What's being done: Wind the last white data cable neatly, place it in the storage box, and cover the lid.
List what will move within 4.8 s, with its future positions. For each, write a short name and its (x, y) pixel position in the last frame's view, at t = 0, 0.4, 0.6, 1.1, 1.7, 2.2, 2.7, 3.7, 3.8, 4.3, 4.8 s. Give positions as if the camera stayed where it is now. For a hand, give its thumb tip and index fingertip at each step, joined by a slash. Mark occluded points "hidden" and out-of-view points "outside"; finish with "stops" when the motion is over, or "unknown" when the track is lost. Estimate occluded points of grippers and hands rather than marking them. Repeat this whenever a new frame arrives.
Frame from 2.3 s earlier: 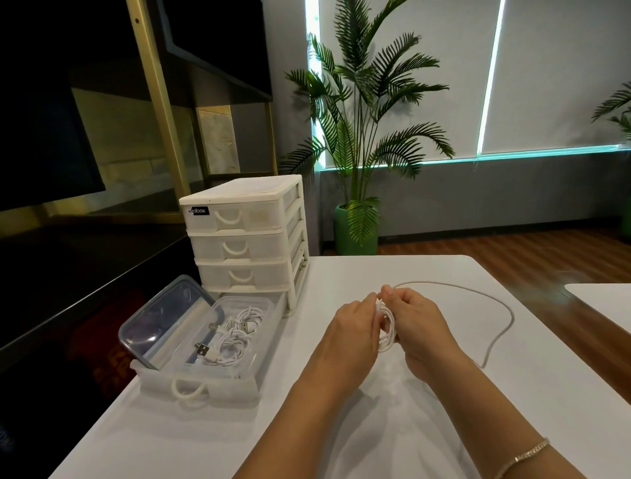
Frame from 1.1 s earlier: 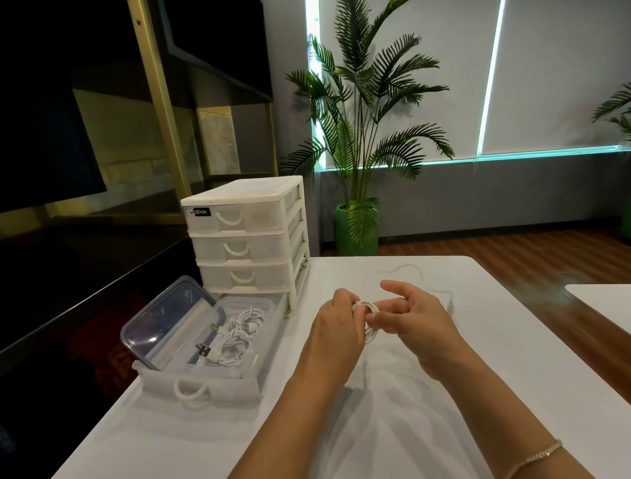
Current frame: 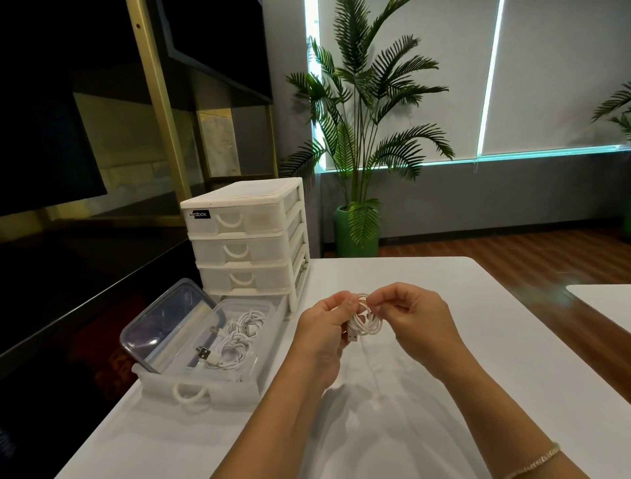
white USB data cable: (365, 316) (359, 317) (360, 319) (330, 311) (325, 309) (340, 319) (362, 339) (342, 312) (344, 313) (366, 315) (357, 313)
left hand: (357, 296)/(360, 294) (360, 297)/(350, 288) (365, 302)/(361, 286) (327, 297)/(325, 283) (319, 296)/(320, 283) (336, 302)/(341, 295) (370, 325)/(370, 321) (339, 294)/(345, 287) (336, 294)/(342, 290) (370, 305)/(358, 293) (355, 289)/(355, 293)
right hand: (377, 302)/(367, 300) (358, 306)/(359, 310) (372, 302)/(369, 325) (375, 288)/(381, 315) (379, 293)/(386, 316) (407, 276)/(408, 280) (420, 273)/(422, 275) (341, 308)/(344, 306) (335, 315)/(336, 320) (368, 301)/(375, 297) (363, 305)/(367, 302)

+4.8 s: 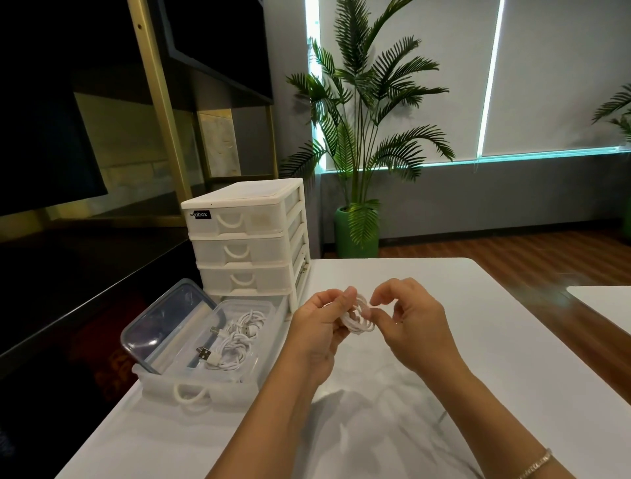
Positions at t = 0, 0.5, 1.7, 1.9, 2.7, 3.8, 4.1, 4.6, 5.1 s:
white USB data cable: (358, 314) (361, 309) (337, 314) (338, 313) (357, 339) (348, 316) (359, 323) (364, 314) (362, 311)
left hand: (356, 290)/(356, 294) (362, 294)/(356, 289) (339, 304)/(338, 283) (337, 303)/(338, 285) (356, 326)/(369, 327) (349, 301)/(354, 296) (371, 316)/(362, 301) (357, 299)/(360, 296) (363, 306)/(360, 291)
right hand: (363, 306)/(368, 303) (359, 302)/(356, 299) (375, 283)/(385, 301) (374, 283)/(384, 297) (394, 282)/(404, 289) (348, 314)/(353, 306) (367, 309)/(372, 307) (374, 301)/(366, 304) (364, 302)/(364, 307)

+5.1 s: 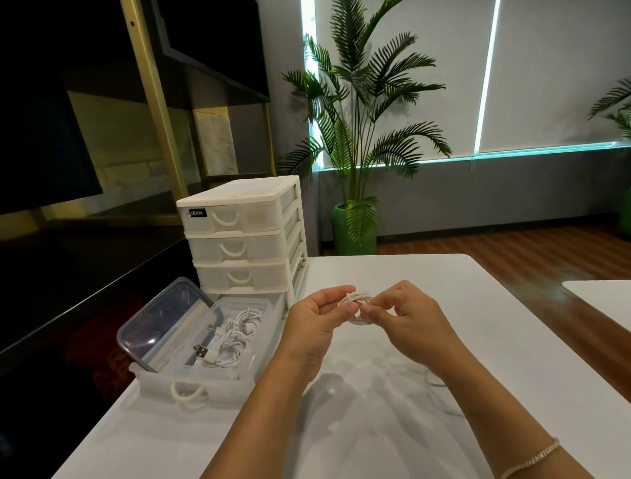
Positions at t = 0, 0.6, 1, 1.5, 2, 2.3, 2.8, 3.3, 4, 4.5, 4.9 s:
white USB data cable: (358, 307) (353, 306) (348, 308) (337, 308) (357, 328) (369, 330) (338, 309) (350, 315) (354, 307) stops
left hand: (359, 302)/(356, 287) (350, 299)/(354, 283) (341, 299)/(343, 282) (330, 298)/(334, 285) (363, 314)/(359, 312) (371, 312)/(387, 296) (335, 295)/(342, 286) (355, 304)/(354, 296) (354, 292)/(348, 285) (360, 296)/(353, 283) (361, 302)/(361, 290)
right hand: (360, 298)/(361, 303) (355, 302)/(373, 326) (360, 296)/(378, 323) (381, 278)/(392, 298) (394, 271)/(401, 287) (381, 284)/(388, 295) (339, 307)/(348, 290) (352, 303)/(361, 298) (352, 302)/(353, 291) (354, 296)/(358, 310) (366, 298)/(361, 314)

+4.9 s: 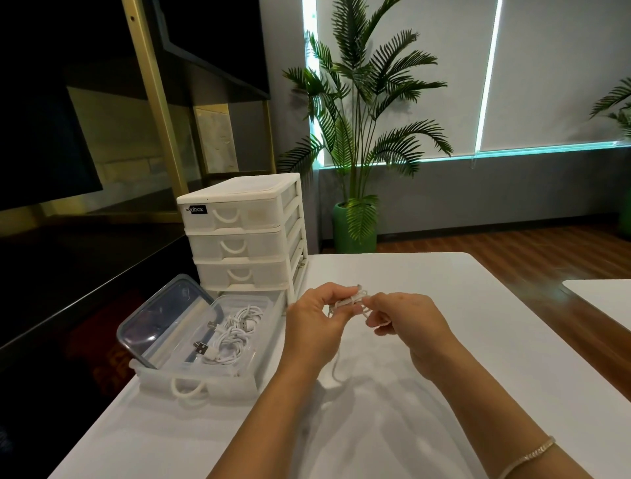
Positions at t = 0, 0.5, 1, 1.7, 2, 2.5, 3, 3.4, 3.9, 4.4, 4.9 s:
white USB data cable: (355, 302) (349, 302) (352, 305) (355, 326) (364, 328) (338, 308) (353, 305) (361, 306) (353, 304) (359, 309) (348, 310)
left hand: (362, 300)/(361, 288) (350, 297)/(352, 284) (355, 301)/(354, 289) (355, 312)/(368, 312) (380, 323)/(379, 301) (342, 293)/(349, 287) (357, 297)/(355, 287) (370, 300)/(361, 295) (356, 295)/(352, 290) (358, 295)/(365, 287) (348, 299)/(353, 290)
right hand: (366, 296)/(361, 312) (373, 284)/(382, 305) (380, 278)/(381, 296) (401, 263)/(396, 281) (389, 273)/(390, 294) (360, 282)/(372, 273) (355, 297)/(360, 275) (373, 294)/(375, 295) (355, 300)/(358, 291) (368, 292)/(368, 317) (370, 278)/(373, 304)

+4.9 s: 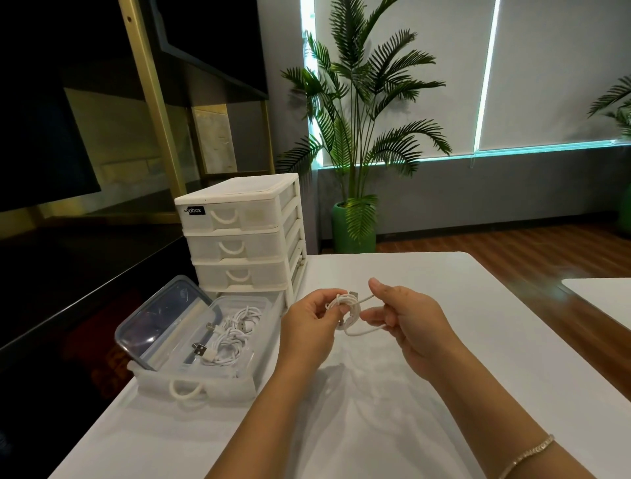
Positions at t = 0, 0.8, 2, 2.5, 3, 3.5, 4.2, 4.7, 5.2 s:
white USB data cable: (347, 310) (339, 316) (330, 307) (353, 309) (355, 309) (352, 308) (365, 309) (360, 312) (366, 311)
left hand: (347, 299)/(352, 291) (339, 306)/(344, 307) (328, 298)/(339, 289) (358, 300)/(350, 283) (347, 290)/(355, 293) (345, 295)/(350, 294) (368, 312)/(371, 297) (357, 301)/(362, 286) (357, 296)/(357, 269)
right hand: (369, 278)/(372, 305) (378, 280)/(373, 296) (325, 314)/(344, 285) (356, 294)/(352, 280) (364, 292)/(365, 287) (354, 295)/(353, 289) (354, 305)/(371, 304) (366, 299)/(377, 291) (374, 311)/(376, 298)

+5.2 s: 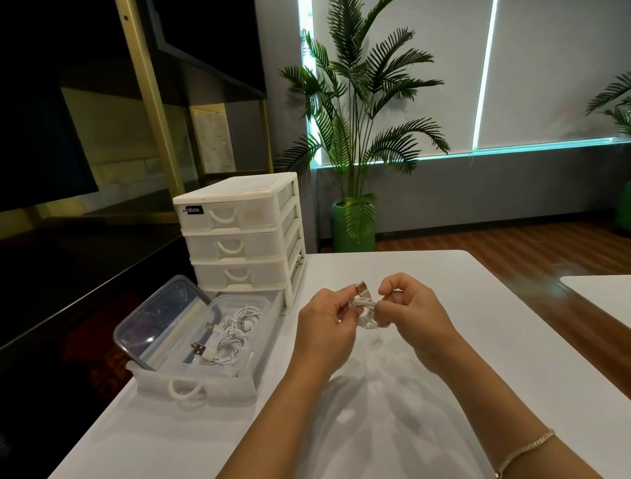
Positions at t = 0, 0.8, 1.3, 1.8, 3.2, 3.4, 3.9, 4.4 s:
white USB data cable: (365, 309) (352, 317) (346, 312) (335, 306) (346, 297) (351, 303) (353, 326) (369, 322)
left hand: (355, 295)/(355, 268) (348, 306)/(357, 295) (361, 297)/(347, 297) (345, 292)/(335, 290) (349, 293)/(341, 282) (353, 296)/(349, 284) (360, 321)/(354, 311) (375, 317)/(369, 305)
right hand: (373, 309)/(374, 297) (372, 283)/(368, 285) (362, 291)/(356, 296) (342, 300)/(346, 287) (347, 291)/(356, 314) (364, 281)/(359, 310) (389, 263)/(385, 289) (377, 280)/(380, 308)

